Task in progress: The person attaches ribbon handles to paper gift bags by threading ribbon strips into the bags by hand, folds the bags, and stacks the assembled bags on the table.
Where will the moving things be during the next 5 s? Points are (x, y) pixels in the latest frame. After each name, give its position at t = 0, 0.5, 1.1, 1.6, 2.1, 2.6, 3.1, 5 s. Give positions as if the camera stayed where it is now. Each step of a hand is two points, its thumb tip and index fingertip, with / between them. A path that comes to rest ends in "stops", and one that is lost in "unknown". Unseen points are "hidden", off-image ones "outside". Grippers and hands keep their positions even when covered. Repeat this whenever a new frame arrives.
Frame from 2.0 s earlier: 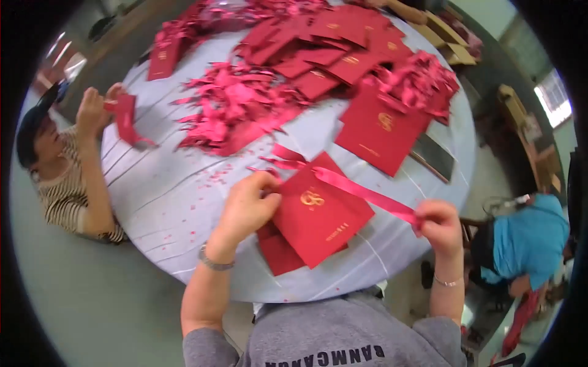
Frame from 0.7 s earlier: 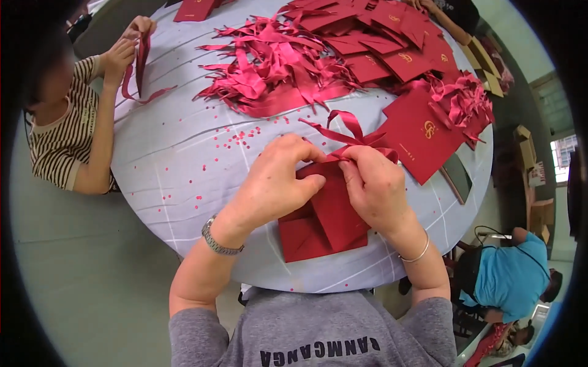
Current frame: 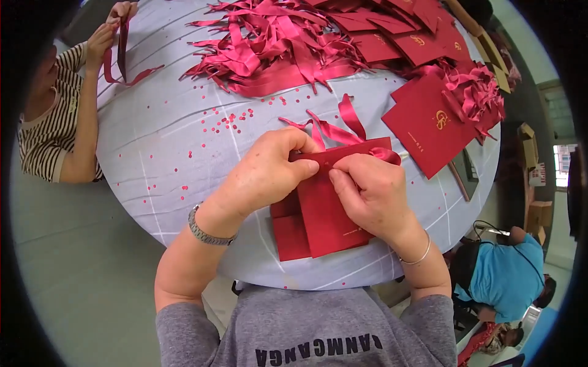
red paper gift bag: (338, 200) (342, 202) (355, 183) (356, 172) (353, 172) (349, 172) (350, 173) (393, 117)
pink satin ribbon: (384, 156) (330, 145) (379, 151) (378, 154) (379, 178) (363, 175) (322, 157) (401, 64)
left hand: (313, 168)/(314, 160) (312, 165)/(314, 157) (314, 174)/(323, 171) (310, 173)/(319, 175) unknown
right hand: (337, 173)/(340, 171) (333, 160)/(342, 161) (329, 187)/(337, 177) (351, 204)/(347, 179) (394, 178)/(388, 178) (370, 189)/(361, 169) (360, 201)/(354, 183) (454, 136)/(452, 125)

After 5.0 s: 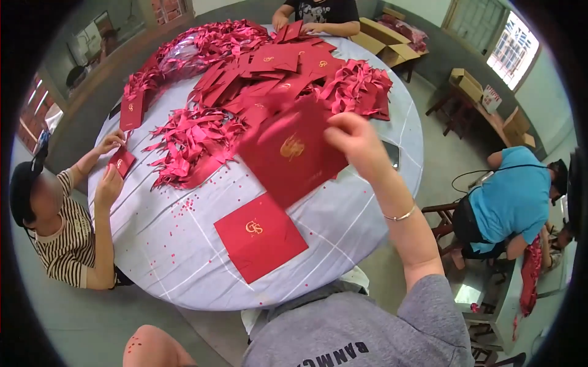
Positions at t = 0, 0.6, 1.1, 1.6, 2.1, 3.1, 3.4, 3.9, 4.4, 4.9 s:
red paper gift bag: (294, 151) (321, 146) (316, 129) (307, 142) (318, 144) (332, 118) (326, 118) stops
red paper gift bag: (260, 236) (260, 236) (275, 225) (268, 240) stops
pink satin ribbon: (280, 115) (325, 119) (325, 107) (312, 117) (323, 117) (338, 94) hidden hidden hidden hidden
pink satin ribbon: hidden hidden hidden hidden hidden hidden hidden (222, 142) (283, 176) (294, 178)
stack of red gift bags with ribbon handles: (354, 96) (354, 96) (354, 96) (354, 96) (341, 116) (349, 103) stops
right hand: (332, 136)/(331, 129) (346, 162)/(352, 140) (316, 159)/(312, 148) (276, 210)/(266, 195) (342, 136)/(375, 112) (352, 108)/(389, 99) (357, 83)/(386, 74) (228, 137)/(223, 131) (323, 165)/(317, 158) (245, 164)/(244, 161)

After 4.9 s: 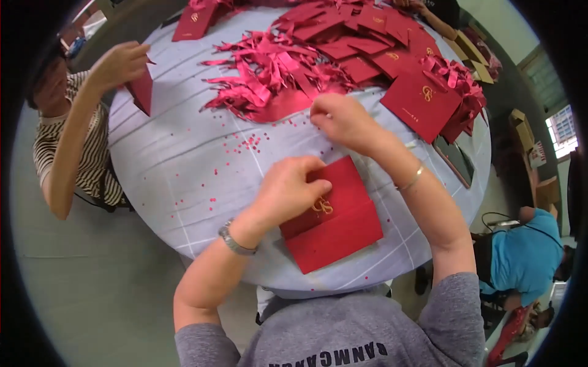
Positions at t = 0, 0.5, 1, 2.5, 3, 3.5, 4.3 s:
red paper gift bag: (331, 216) (325, 216) (327, 215) (341, 232) (341, 236) (347, 234) (335, 211)
pink satin ribbon: (380, 156) (401, 166) (402, 164) (407, 171) (302, 187) (305, 188) (378, 183)
left hand: (327, 188)/(323, 177) (318, 188)/(321, 180) (320, 191)/(320, 177) (322, 189)/(324, 186) (255, 183)/(257, 177) (301, 232)/(295, 225) (289, 199)/(285, 189)
right hand: (320, 119)/(320, 116) (341, 185)/(343, 179) (336, 182)/(337, 178) (343, 206)/(341, 177) (344, 212)/(345, 182) (351, 209)/(348, 175) (443, 224)/(427, 199)

